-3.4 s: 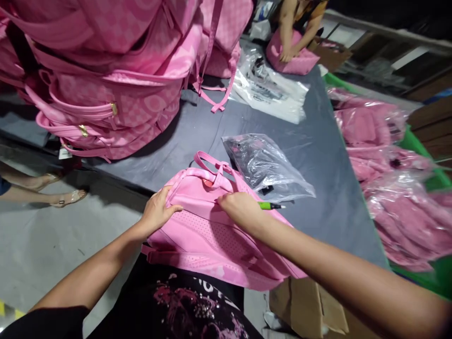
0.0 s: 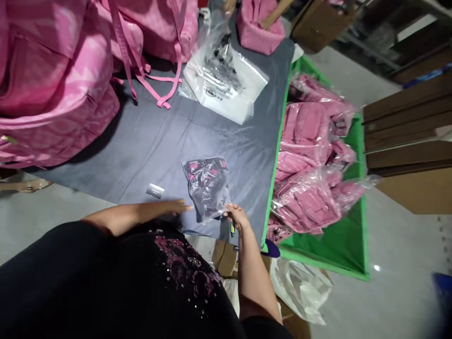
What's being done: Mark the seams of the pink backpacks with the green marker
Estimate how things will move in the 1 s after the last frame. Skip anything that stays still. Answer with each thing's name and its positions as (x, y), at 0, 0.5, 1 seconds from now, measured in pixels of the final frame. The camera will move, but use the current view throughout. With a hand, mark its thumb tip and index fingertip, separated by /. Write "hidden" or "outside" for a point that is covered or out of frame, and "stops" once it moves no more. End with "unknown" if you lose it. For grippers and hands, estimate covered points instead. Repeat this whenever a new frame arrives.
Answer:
green marker: (232, 229) (226, 209) (135, 191)
clear plastic bag of small tags: (207, 186) (192, 180) (106, 182)
right hand: (225, 198)/(230, 208) (205, 178)/(213, 187) (101, 168)/(116, 175)

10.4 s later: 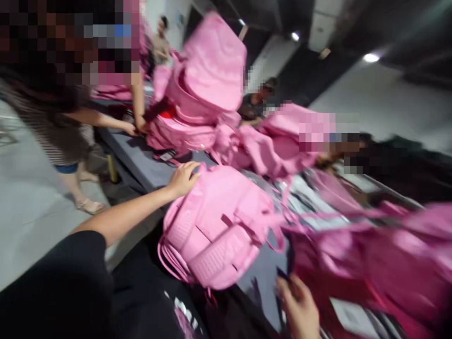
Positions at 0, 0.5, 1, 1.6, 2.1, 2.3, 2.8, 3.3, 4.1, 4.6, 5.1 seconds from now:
pink backpack: (218, 226) (227, 213) (215, 221) (227, 232) (229, 225) (237, 222) (231, 218) (229, 216) (230, 214) (230, 214) (231, 224)
green marker: hidden (261, 242) (243, 238) (268, 266) (260, 263) (283, 269) (282, 259) (277, 251) (281, 254) (279, 251) (259, 256)
left hand: (203, 177)/(205, 170) (240, 258)/(233, 250) (203, 264)/(210, 243) (268, 240)/(266, 230) (262, 216)/(250, 205) (256, 238)/(250, 222) (253, 239)/(249, 232) (252, 237)/(251, 232) (254, 233)/(249, 232) (253, 234)/(248, 233) (248, 223)/(249, 217)
right hand: (278, 268)/(286, 269) (261, 230)/(249, 226) (240, 233)/(239, 223) (264, 254)/(274, 252) (256, 253)/(266, 250) (272, 256)/(287, 252) (267, 243)/(265, 244) (266, 239)/(264, 240) (265, 239)/(263, 241) (264, 238)/(261, 240) (259, 251)/(264, 239)

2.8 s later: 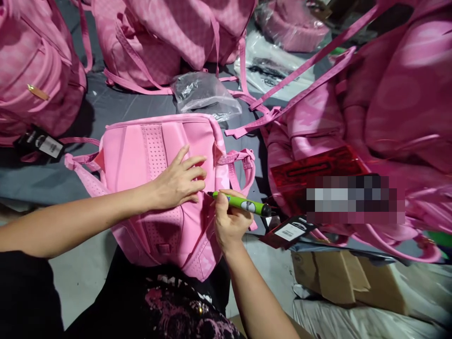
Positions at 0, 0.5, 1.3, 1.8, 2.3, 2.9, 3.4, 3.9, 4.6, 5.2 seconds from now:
pink backpack: (164, 191) (163, 189) (164, 183) (165, 182) (160, 209) (162, 265) (177, 238) (181, 230) (179, 222) (183, 219)
green marker: (242, 203) (233, 198) (239, 196) (236, 193) (206, 237) (218, 251) (197, 232) (219, 176) (204, 167) (205, 167)
left hand: (203, 197)/(197, 189) (203, 192)/(200, 186) (203, 185)/(198, 186) (203, 186)/(199, 186) (186, 184)/(183, 177) (175, 215)/(181, 200) (185, 179)/(212, 139) (188, 179)/(211, 146) (180, 172)/(206, 145) (181, 174)/(208, 143)
right hand: (218, 194)/(218, 193) (215, 190)/(215, 190) (216, 187)/(216, 189) (215, 187)/(214, 189) (206, 225)/(203, 210) (200, 235)/(192, 240) (186, 221)/(183, 217) (199, 183)/(211, 161) (196, 183)/(200, 148) (196, 180)/(202, 146)

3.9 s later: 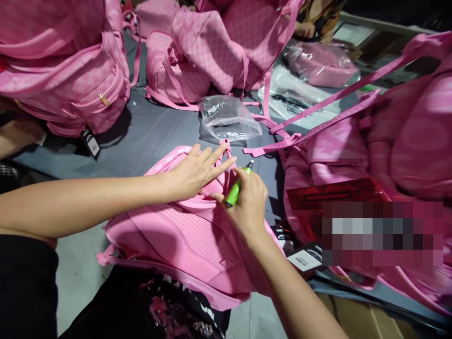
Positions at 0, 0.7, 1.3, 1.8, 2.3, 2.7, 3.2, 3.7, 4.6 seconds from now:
pink backpack: (194, 231) (193, 223) (197, 221) (195, 220) (194, 221) (197, 223) (194, 220) (200, 225) (179, 219)
green marker: (237, 186) (222, 177) (223, 177) (230, 198) (215, 194) (214, 196) (213, 197) (214, 201) (179, 200)
left hand: (207, 186)/(233, 159) (200, 178)/(227, 157) (200, 180)/(229, 156) (199, 177)/(220, 154) (201, 174)/(221, 153) (200, 173)/(220, 152) (201, 170)/(220, 152) (200, 170)/(219, 151) (172, 186)/(183, 156)
right hand: (216, 190)/(230, 172) (212, 191)/(221, 160) (213, 188)/(223, 158) (223, 194)/(218, 188) (209, 196)/(200, 190) (208, 197)/(200, 190) (205, 195)/(199, 188) (204, 195)/(200, 190) (173, 202)/(172, 199)

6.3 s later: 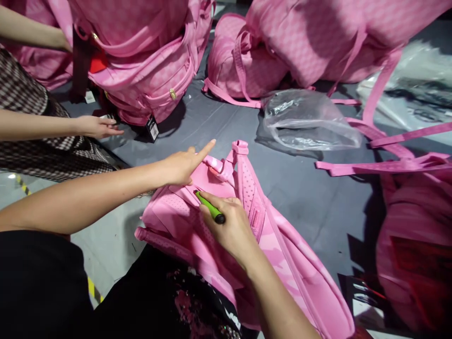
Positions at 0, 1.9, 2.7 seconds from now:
pink backpack: (233, 243) (218, 237) hidden
clear plastic bag of small tags: (309, 121) (309, 121) (307, 156)
right hand: (202, 204)/(197, 194) (202, 197)/(198, 201) (301, 193)/(292, 181)

